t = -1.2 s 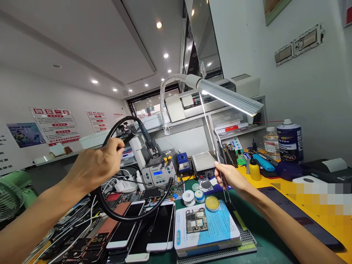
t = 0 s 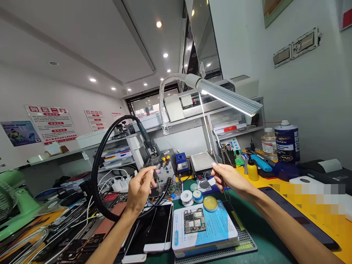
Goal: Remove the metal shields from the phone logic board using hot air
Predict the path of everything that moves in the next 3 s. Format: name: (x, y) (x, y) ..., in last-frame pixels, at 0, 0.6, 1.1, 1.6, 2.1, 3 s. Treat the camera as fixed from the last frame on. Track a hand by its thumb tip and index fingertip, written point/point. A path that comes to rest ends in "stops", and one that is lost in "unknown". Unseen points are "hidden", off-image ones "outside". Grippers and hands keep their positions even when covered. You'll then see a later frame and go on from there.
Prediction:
dark gray soldering iron: (155, 173) (153, 177) (155, 180) (155, 180) (159, 186) (158, 191)
metal tweezers: (223, 185) (224, 186) (224, 188) (221, 181) (216, 174) (209, 174)
left hand: (153, 170)/(155, 169) (153, 175)/(154, 179) (158, 175)/(160, 178) (160, 175)/(164, 177) (168, 181)/(167, 185) (167, 190)/(172, 193)
right hand: (209, 165)/(208, 173) (208, 165)/(208, 173) (208, 166)/(208, 175) (213, 160)/(213, 172) (209, 168)/(215, 175) (199, 176)/(210, 185)

